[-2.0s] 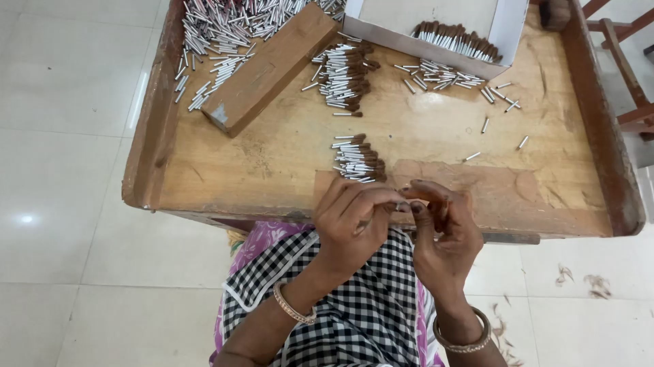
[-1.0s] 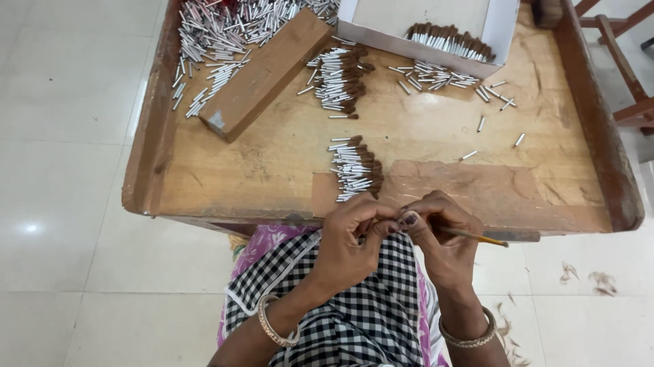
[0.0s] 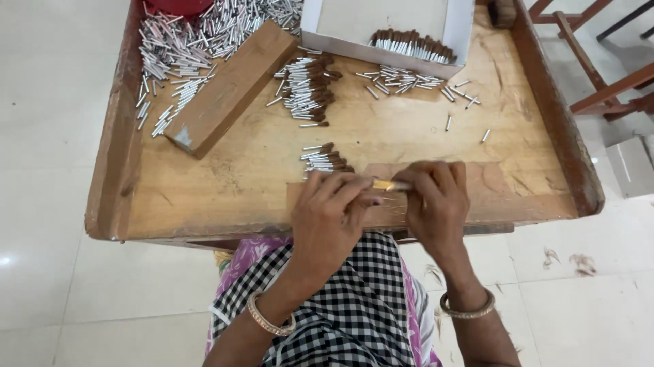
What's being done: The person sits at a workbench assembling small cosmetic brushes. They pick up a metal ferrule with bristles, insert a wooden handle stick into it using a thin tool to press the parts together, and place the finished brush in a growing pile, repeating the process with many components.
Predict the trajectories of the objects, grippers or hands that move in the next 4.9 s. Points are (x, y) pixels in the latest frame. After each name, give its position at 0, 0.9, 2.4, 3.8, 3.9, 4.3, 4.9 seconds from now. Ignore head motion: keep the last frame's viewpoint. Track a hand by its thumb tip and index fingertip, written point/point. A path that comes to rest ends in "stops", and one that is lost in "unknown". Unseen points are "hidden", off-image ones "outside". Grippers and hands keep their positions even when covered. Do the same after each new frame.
thin yellow-tipped stick tool: (396, 186) (389, 209) (391, 206) (399, 200) (398, 202) (396, 205) (394, 211)
silver ferrule with brown bristles: hidden hidden hidden (355, 188) (358, 190) (374, 198) (370, 203)
left hand: (368, 199)/(369, 181) (364, 200)/(359, 197) (347, 205)/(354, 194) (363, 192)/(360, 185) (366, 194)/(364, 189) (372, 204)/(376, 190) (375, 215)/(378, 211)
right hand: (409, 181)/(402, 174) (399, 210)/(389, 203) (408, 183)/(396, 189) (414, 205)/(402, 196) (415, 206)/(401, 199) (398, 204)/(399, 192) (407, 208)/(396, 191)

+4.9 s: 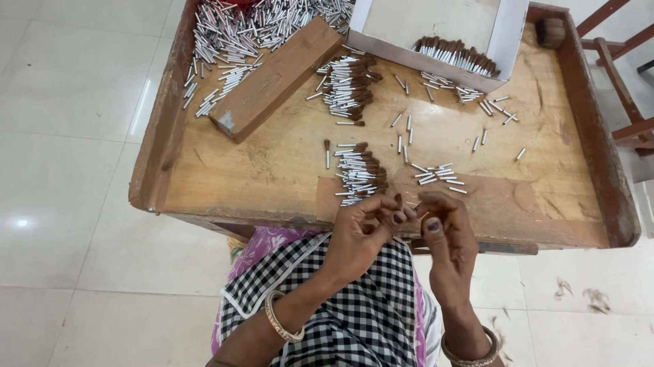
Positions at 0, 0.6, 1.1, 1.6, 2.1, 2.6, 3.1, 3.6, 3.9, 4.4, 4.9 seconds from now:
thin yellow-tipped stick tool: (425, 216) (420, 156) (446, 179) (436, 207) (427, 199) (419, 191) (411, 184) (458, 214) (423, 212) hidden hidden
silver ferrule with brown bristles: (399, 206) (362, 177) hidden hidden hidden hidden hidden hidden hidden hidden hidden
silver ferrule with brown bristles: hidden hidden (418, 188) (405, 190) (415, 209) (399, 197) (363, 172) hidden hidden hidden hidden
silver ferrule with brown bristles: hidden hidden hidden hidden (389, 188) (389, 188) (390, 184) (416, 212) (380, 192) (394, 196) (398, 206)
left hand: (402, 218)/(406, 214) (350, 185)/(362, 169) (415, 192)/(423, 182) (412, 193)/(413, 188) (409, 216)/(414, 205) (403, 212)/(410, 206) (354, 177)/(365, 164) (407, 204)/(410, 203) (385, 196)/(385, 190) (389, 204)/(392, 192) (397, 219)/(400, 212)
right hand: (440, 214)/(430, 196) (420, 168)/(426, 162) (441, 197)/(447, 179) (448, 215)/(439, 200) (434, 209)/(431, 196) (435, 212)/(426, 193) (400, 190)/(413, 179) (425, 207)/(428, 200) (440, 217)/(429, 208) (418, 212)/(413, 207) (420, 209)/(414, 201)

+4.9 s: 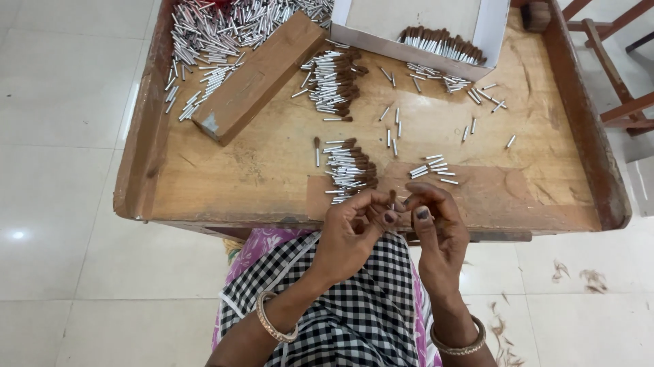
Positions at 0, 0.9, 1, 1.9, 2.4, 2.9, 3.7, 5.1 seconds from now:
thin yellow-tipped stick tool: hidden (424, 180) (440, 200) (415, 207) (455, 224) (443, 207) (424, 181) (422, 175)
silver ferrule with brown bristles: (394, 147) (399, 190) (405, 200) (380, 191) (397, 217) (391, 196) (379, 190) hidden
silver ferrule with brown bristles: (399, 131) (399, 131) (399, 131) (399, 131) (399, 131) (399, 131) (399, 131) (407, 187)
left hand: (392, 216)/(396, 208) (398, 192)/(392, 182) (395, 194)/(397, 190) (387, 194)/(388, 188) (392, 223)/(396, 214) (392, 213)/(397, 201) (374, 200)/(376, 189) (392, 194)/(387, 177)
right hand: (415, 205)/(408, 197) (405, 190)/(403, 185) (413, 197)/(416, 188) (425, 211)/(414, 200) (408, 209)/(407, 206) (428, 205)/(423, 186) (389, 192)/(383, 177) (411, 185)/(408, 181)

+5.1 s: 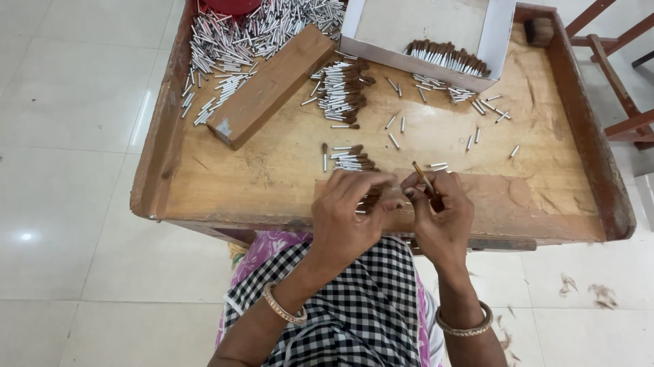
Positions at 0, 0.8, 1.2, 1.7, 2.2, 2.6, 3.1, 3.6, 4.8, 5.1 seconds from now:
thin yellow-tipped stick tool: (425, 180) (425, 205) (414, 209) (412, 181) (411, 156) (410, 138) (431, 197) (414, 202) (420, 147) (396, 132)
silver ferrule with brown bristles: (411, 191) (378, 191) (378, 197) (401, 209) (393, 201) (366, 177) hidden hidden hidden hidden
silver ferrule with brown bristles: (394, 142) (394, 142) (394, 142) (394, 142) (394, 142) (394, 142) (395, 188) (379, 190) (374, 180) hidden
silver ferrule with brown bristles: (403, 124) (403, 124) (403, 124) (403, 124) (403, 124) (403, 124) (403, 124) (403, 124) (403, 124) (388, 147)
left hand: (396, 198)/(390, 180) (386, 195)/(384, 192) (389, 198)/(385, 195) (390, 215)/(398, 207) (395, 212)/(400, 208) (355, 182)/(367, 171) (385, 182)/(388, 179) (389, 191)/(387, 188) (362, 188)/(369, 171) (364, 184)/(366, 167)
right hand: (414, 190)/(411, 186) (432, 203)/(425, 200) (427, 215)/(415, 205) (416, 211)/(412, 194) (425, 214)/(414, 202) (410, 147)/(413, 141) (415, 195)/(417, 176) (425, 205)/(416, 197) (415, 151)/(421, 150) (400, 146)/(404, 138)

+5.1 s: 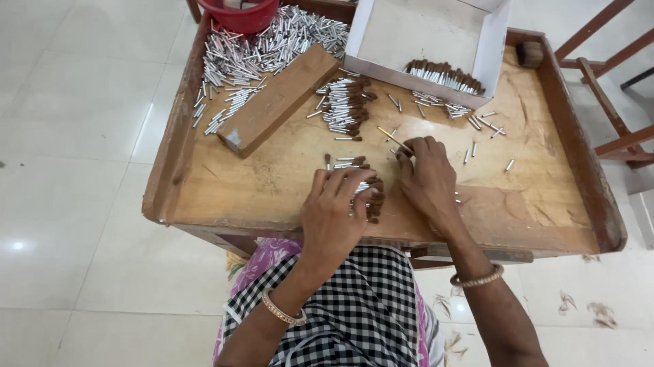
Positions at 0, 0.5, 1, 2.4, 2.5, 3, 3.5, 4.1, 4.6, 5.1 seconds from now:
thin yellow-tipped stick tool: (399, 143) (428, 193) (412, 209) (397, 131) (401, 143) (412, 205) (419, 216) hidden hidden (405, 235)
silver ferrule with brown bristles: (395, 152) (378, 176) (380, 183) (355, 179) hidden hidden hidden hidden hidden hidden
silver ferrule with brown bristles: (392, 134) (392, 134) (392, 134) (397, 155) (397, 156) (370, 193) (373, 200) (400, 209) (390, 201) (387, 190)
left hand: (368, 190)/(371, 174) (389, 195)/(385, 188) (389, 198)/(390, 193) (366, 186)/(368, 169) (381, 188)/(368, 162) (381, 197)/(379, 192) (386, 206)/(382, 203) (393, 217)/(398, 212) (393, 215)/(398, 211) (368, 201)/(383, 188)
right hand: (402, 155)/(406, 148) (423, 208)/(425, 191) (419, 214)/(412, 204) (407, 143)/(400, 135) (395, 160)/(393, 155) (432, 212)/(421, 200) (434, 219)/(420, 211) (416, 211)/(413, 196) (421, 210)/(410, 201) (413, 227)/(408, 223)

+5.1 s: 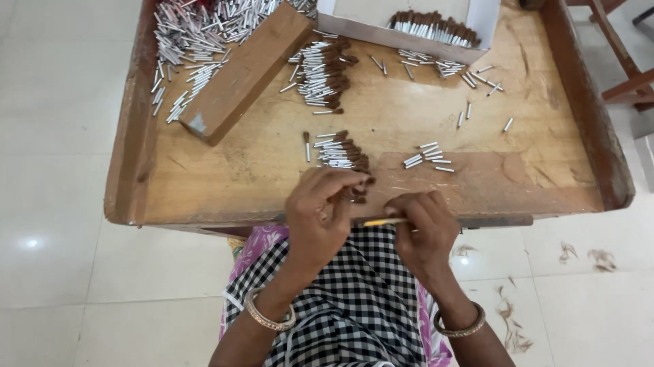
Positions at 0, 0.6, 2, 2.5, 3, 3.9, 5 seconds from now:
thin yellow-tipped stick tool: (390, 221) (424, 198) (436, 216) (408, 201) (420, 155) (417, 186) (394, 218)
silver ferrule with brown bristles: hidden (397, 191) (385, 195) (363, 179) hidden hidden hidden
silver ferrule with brown bristles: hidden hidden hidden hidden (413, 167) (390, 177) (363, 182)
left hand: (347, 189)/(360, 175) (392, 192)/(398, 183) (386, 210)/(393, 202) (345, 183)/(360, 170) (396, 184)/(384, 160) (396, 179)/(397, 172) (358, 189)/(367, 178)
right hand: (399, 212)/(392, 208) (426, 193)/(417, 189) (415, 197)/(401, 192) (416, 203)/(405, 198) (411, 167)/(407, 164) (432, 191)/(421, 180) (396, 203)/(393, 201)

